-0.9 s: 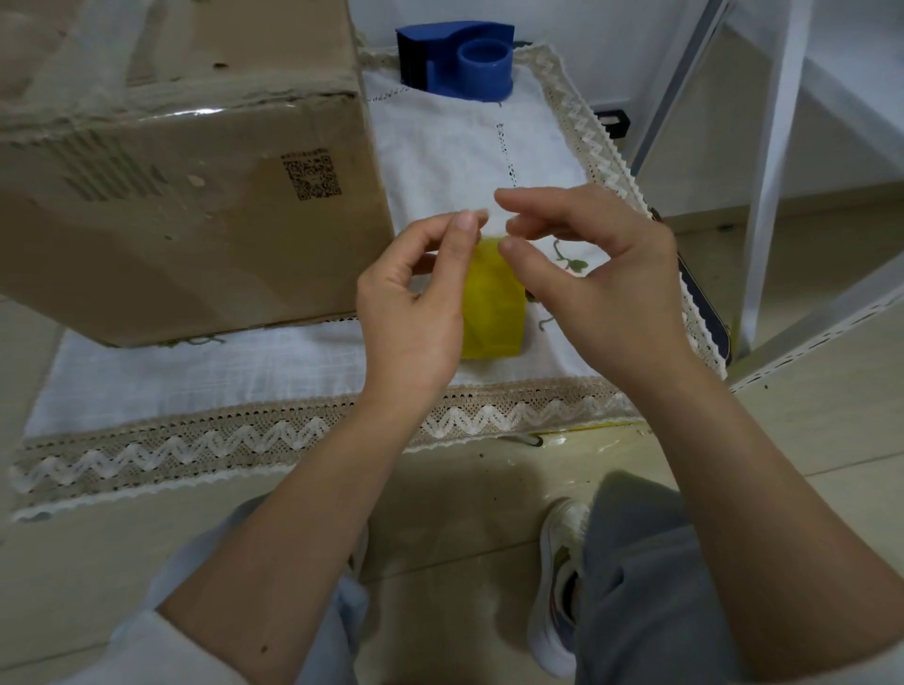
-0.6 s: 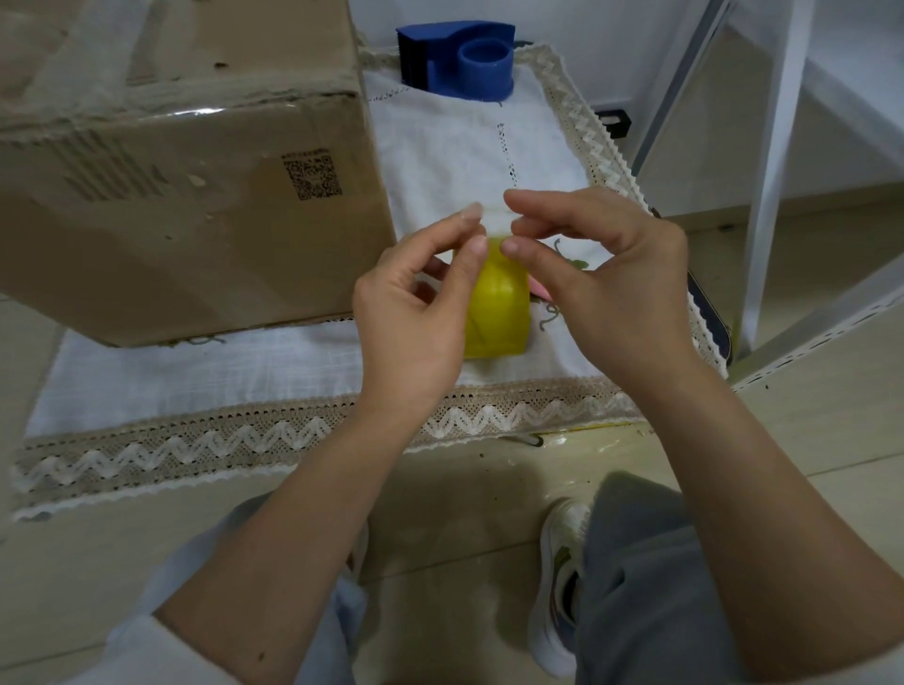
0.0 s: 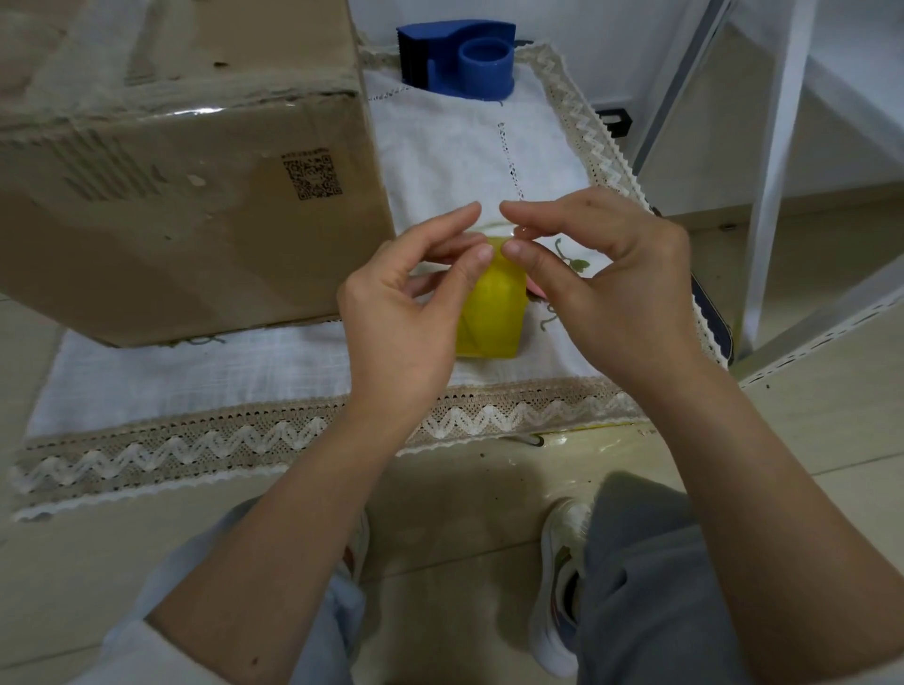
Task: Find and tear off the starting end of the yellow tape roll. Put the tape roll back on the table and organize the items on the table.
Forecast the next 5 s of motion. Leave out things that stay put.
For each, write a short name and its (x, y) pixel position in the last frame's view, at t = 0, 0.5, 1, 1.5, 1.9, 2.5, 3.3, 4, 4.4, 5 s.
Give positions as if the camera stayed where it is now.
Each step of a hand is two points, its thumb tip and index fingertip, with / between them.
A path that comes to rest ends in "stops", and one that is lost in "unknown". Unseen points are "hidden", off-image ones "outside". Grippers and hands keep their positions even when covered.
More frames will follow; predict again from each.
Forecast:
yellow tape roll: (490, 297) (490, 298) (497, 300) (477, 270) (484, 270) (495, 271) (494, 263) (499, 262) (487, 252) (478, 231)
left hand: (483, 251)/(469, 207) (485, 250)/(480, 220) (486, 250)/(473, 225) (510, 285)/(491, 292) (513, 266)/(506, 273) (507, 279)/(524, 265) (497, 278)/(515, 268) (491, 226)/(485, 294) (466, 222)/(463, 284) (447, 211)/(485, 241)
right hand: (512, 236)/(512, 199) (518, 236)/(514, 219) (512, 239)/(509, 235) (508, 234)/(505, 224) (523, 216)/(516, 214) (523, 216)/(530, 207) (511, 221)/(521, 203) (502, 226)/(494, 253) (501, 238)/(489, 253) (495, 241)/(487, 219)

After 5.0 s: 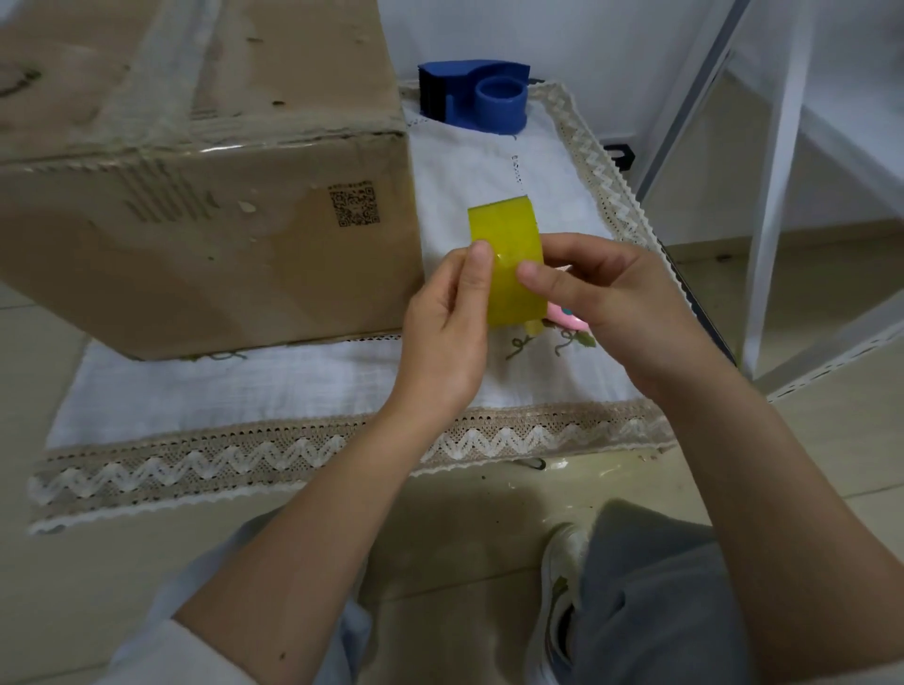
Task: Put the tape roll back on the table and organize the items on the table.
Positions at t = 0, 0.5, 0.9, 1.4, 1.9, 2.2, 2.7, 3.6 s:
yellow tape roll: (507, 261) (478, 159) (464, 161) (466, 158) (453, 160) stops
small pink oval cutter: (566, 315) (566, 315) (566, 315) (566, 315) (566, 315) (558, 307) (563, 306) (527, 160)
left hand: (475, 241)/(511, 270) (520, 314)/(513, 281) (509, 324)/(501, 281) (499, 327)/(497, 276) (509, 337)/(509, 286) (536, 346)/(520, 289) (544, 353)/(523, 323) (536, 308)/(526, 269)
right hand: (520, 271)/(511, 249) (488, 174)/(490, 148) (458, 176)/(444, 171) (450, 187)/(443, 169) (508, 265)/(510, 251) (542, 311)/(550, 282) (539, 307)/(554, 294) (508, 155)/(529, 149)

